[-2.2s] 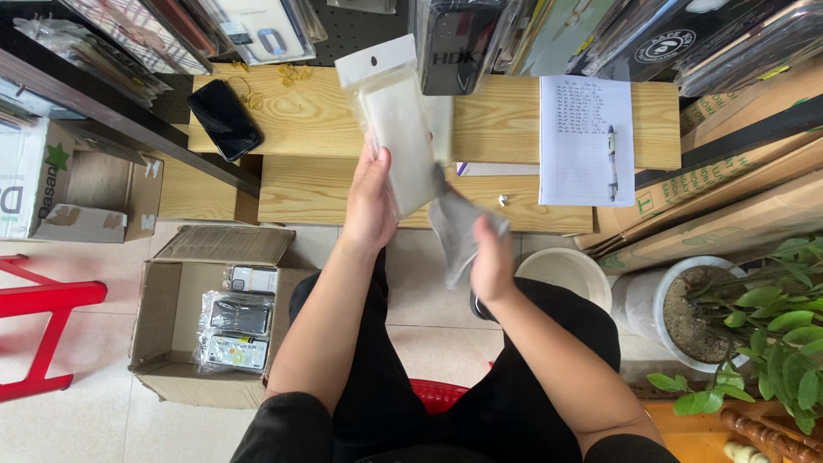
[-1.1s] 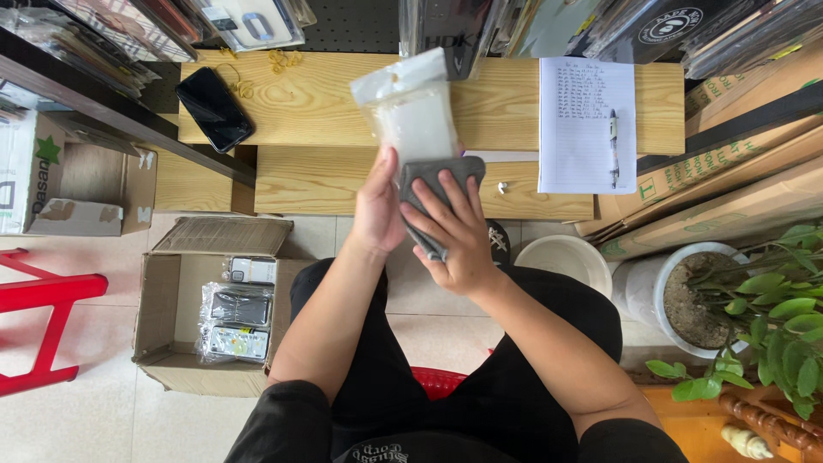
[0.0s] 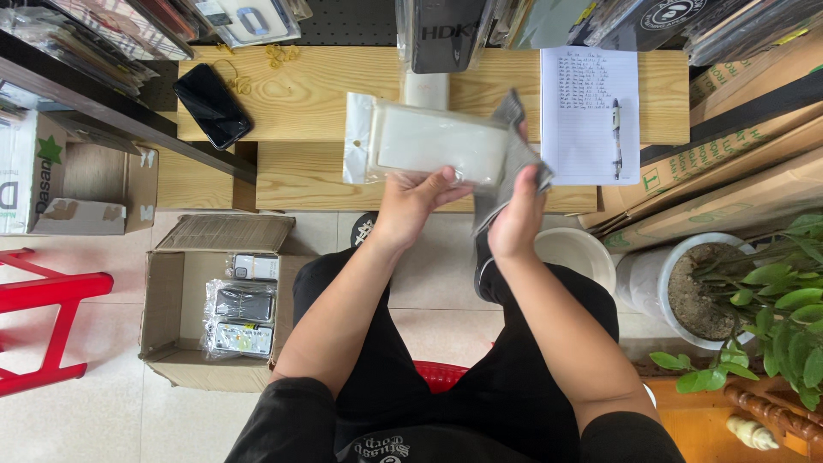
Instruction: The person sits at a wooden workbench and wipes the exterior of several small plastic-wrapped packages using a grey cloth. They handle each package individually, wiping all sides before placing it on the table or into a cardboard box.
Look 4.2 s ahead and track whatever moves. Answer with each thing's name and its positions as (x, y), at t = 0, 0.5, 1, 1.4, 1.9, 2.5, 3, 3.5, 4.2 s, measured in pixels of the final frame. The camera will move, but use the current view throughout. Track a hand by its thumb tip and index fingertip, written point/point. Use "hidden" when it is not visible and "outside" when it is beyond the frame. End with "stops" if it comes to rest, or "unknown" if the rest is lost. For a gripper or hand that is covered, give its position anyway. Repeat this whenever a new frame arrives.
clear phone case in plastic bag: (431, 143) (395, 129) (432, 142) (389, 128) (434, 142) (453, 163) (419, 132) (456, 162) (428, 138)
grey cloth: (514, 167) (466, 196) (513, 167) (463, 199) (522, 169) (488, 167) (487, 194) (495, 165) (434, 194)
left hand: (453, 178)/(455, 164) (420, 158)/(420, 145) (458, 172)/(456, 154) (416, 154)/(414, 140) (451, 184)/(454, 165) (444, 198)/(438, 132) (396, 141)/(404, 122) (447, 161)/(455, 140) (406, 143)/(451, 134)
right hand: (529, 162)/(523, 134) (493, 199)/(493, 158) (527, 170)/(516, 138) (482, 197)/(477, 167) (549, 174)/(531, 133) (497, 211)/(488, 148) (496, 219)/(480, 171) (505, 202)/(493, 150) (418, 264)/(407, 207)

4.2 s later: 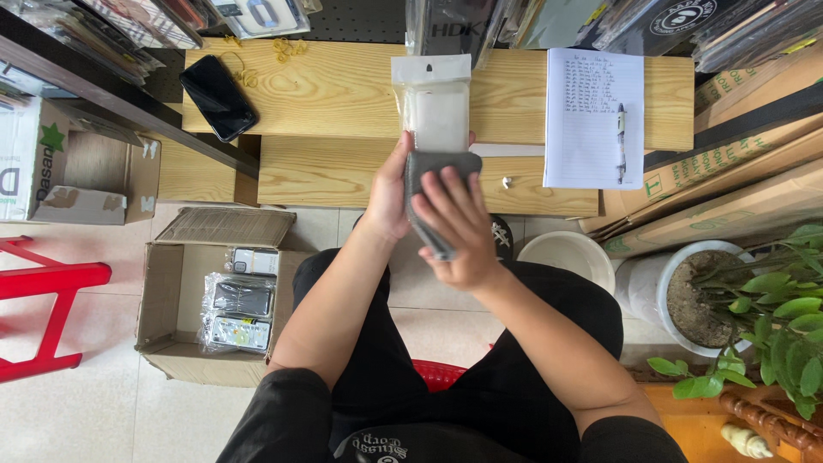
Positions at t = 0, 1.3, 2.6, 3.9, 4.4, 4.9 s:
clear phone case in plastic bag: (436, 135) (420, 132) (440, 163) (441, 201) (449, 187) (435, 229)
grey cloth: (440, 190) (422, 206) (477, 156) (467, 171) (481, 170) (450, 166)
left hand: (413, 140)/(458, 132) (392, 135)/(431, 124) (435, 193)/(450, 142) (456, 210)/(470, 204) (461, 199)/(480, 187) (463, 201)/(483, 168)
right hand: (422, 260)/(413, 203) (404, 268)/(402, 213) (511, 165)/(489, 124) (432, 207)/(429, 170) (490, 163)/(467, 150) (444, 224)/(424, 176)

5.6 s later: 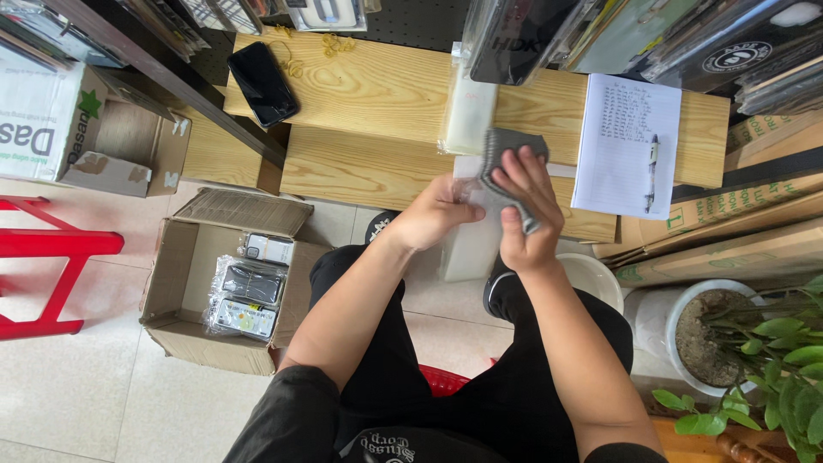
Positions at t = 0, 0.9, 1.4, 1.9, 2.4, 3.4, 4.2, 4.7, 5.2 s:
clear phone case in plastic bag: (475, 221) (473, 209) (470, 208) (467, 226) (471, 221) (445, 158) (457, 155) (479, 142) (495, 215)
grey cloth: (509, 171) (508, 173) (532, 168) (499, 170) (516, 176) (467, 193) (530, 193) (476, 187) (540, 165)
left hand: (492, 219)/(507, 197) (493, 214)/(514, 183) (485, 199)/(501, 160) (494, 218)/(514, 200) (487, 212)/(502, 181) (436, 130)/(452, 128) (445, 146)/(457, 135) (450, 147)/(494, 149) (515, 213)/(528, 176)
right hand: (507, 216)/(494, 176) (505, 189)/(512, 156) (518, 206)/(513, 164) (479, 214)/(469, 175) (521, 200)/(513, 168) (463, 232)/(461, 191) (542, 214)/(533, 167) (444, 234)/(450, 182) (544, 181)/(546, 133)

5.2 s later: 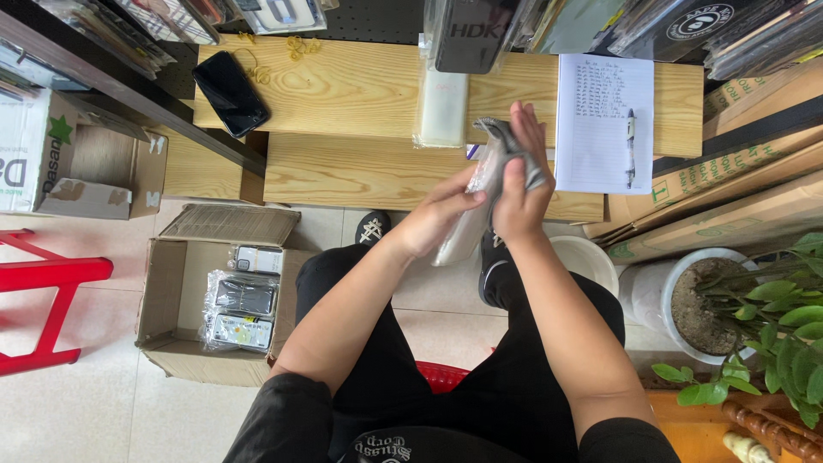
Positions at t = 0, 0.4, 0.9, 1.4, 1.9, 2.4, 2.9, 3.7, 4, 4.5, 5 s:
clear phone case in plastic bag: (473, 206) (424, 152) (440, 146) (483, 207) (400, 137) (459, 153) (484, 190) (464, 187) (467, 184) (448, 204) (384, 124)
grey cloth: (512, 152) (454, 209) (444, 210) (510, 174) (430, 236) (471, 208) (507, 186) (506, 175) (519, 159) (471, 165) (440, 183)
left hand: (493, 202)/(503, 164) (405, 124)/(426, 106) (432, 151)/(427, 111) (483, 191)/(483, 151) (388, 130)/(378, 92) (452, 171)/(447, 127) (482, 205)/(494, 147) (466, 200)/(482, 172) (475, 187)/(488, 161) (432, 155)/(467, 148) (332, 113)/(359, 78)
right hand: (517, 168)/(515, 119) (467, 231)/(445, 189) (454, 245)/(438, 197) (526, 192)/(505, 139) (441, 265)/(415, 221) (488, 225)/(463, 177) (534, 211)/(518, 150) (516, 175)/(499, 148) (528, 192)/(509, 147) (448, 220)/(438, 177) (440, 228)/(425, 212)

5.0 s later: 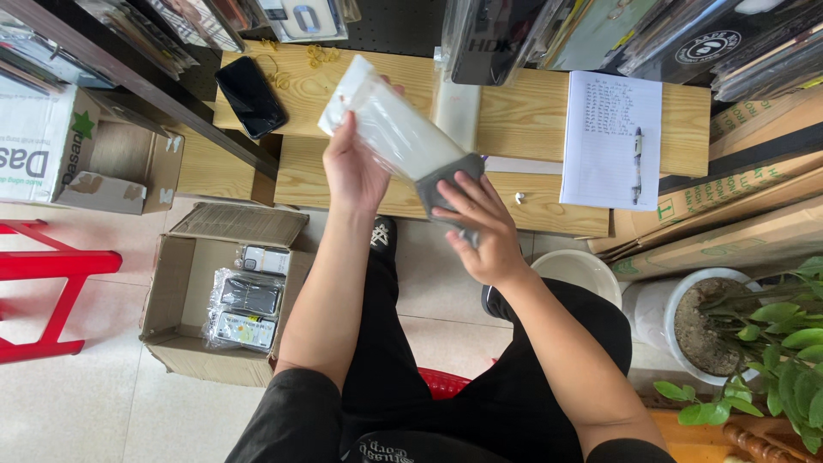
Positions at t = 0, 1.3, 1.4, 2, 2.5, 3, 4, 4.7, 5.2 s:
clear phone case in plastic bag: (399, 131) (461, 149) (460, 145) (449, 148) (487, 219) (446, 145) (467, 213) (471, 193) (469, 199)
grey cloth: (450, 190) (546, 159) (543, 162) (448, 203) (515, 165) (442, 215) (489, 184) (497, 181) (538, 164)
left hand: (351, 119)/(377, 87) (484, 181)/(486, 168) (484, 181)/(486, 168) (409, 150)/(472, 145) (517, 217)/(519, 171) (427, 159)/(440, 135) (484, 216)/(502, 198) (472, 210)/(484, 215) (469, 204)/(492, 161)
right hand: (448, 234)/(434, 218) (583, 155)/(553, 139) (568, 157)/(545, 145) (414, 272)/(406, 217) (517, 198)/(524, 138) (421, 279)/(411, 225) (481, 224)/(460, 188) (502, 181)/(487, 161) (538, 187)/(525, 148)

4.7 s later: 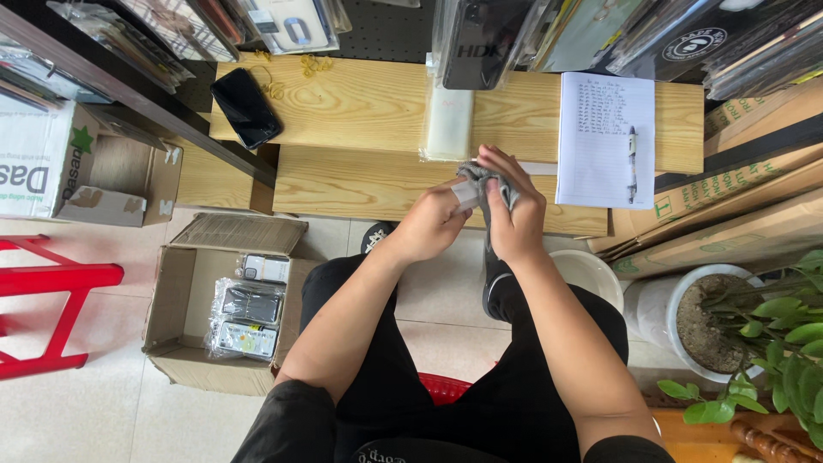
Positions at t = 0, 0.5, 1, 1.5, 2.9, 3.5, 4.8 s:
clear phone case in plastic bag: (464, 197) (463, 203) (457, 218) (446, 174) (414, 161) (471, 217) (488, 229)
grey cloth: (489, 184) (529, 166) (489, 174) (510, 179) (450, 209) (519, 179) (513, 177)
left hand: (466, 213)/(477, 218) (463, 208)/(484, 164) (467, 213)/(479, 176) (440, 162)/(438, 152) (410, 135)/(410, 135) (491, 193)/(489, 178) (501, 208)/(520, 187)
right hand: (494, 184)/(478, 164) (529, 189)/(515, 150) (493, 206)/(477, 172) (538, 177)/(537, 184) (456, 242)/(441, 206) (531, 184)/(518, 146) (509, 199)/(516, 146)

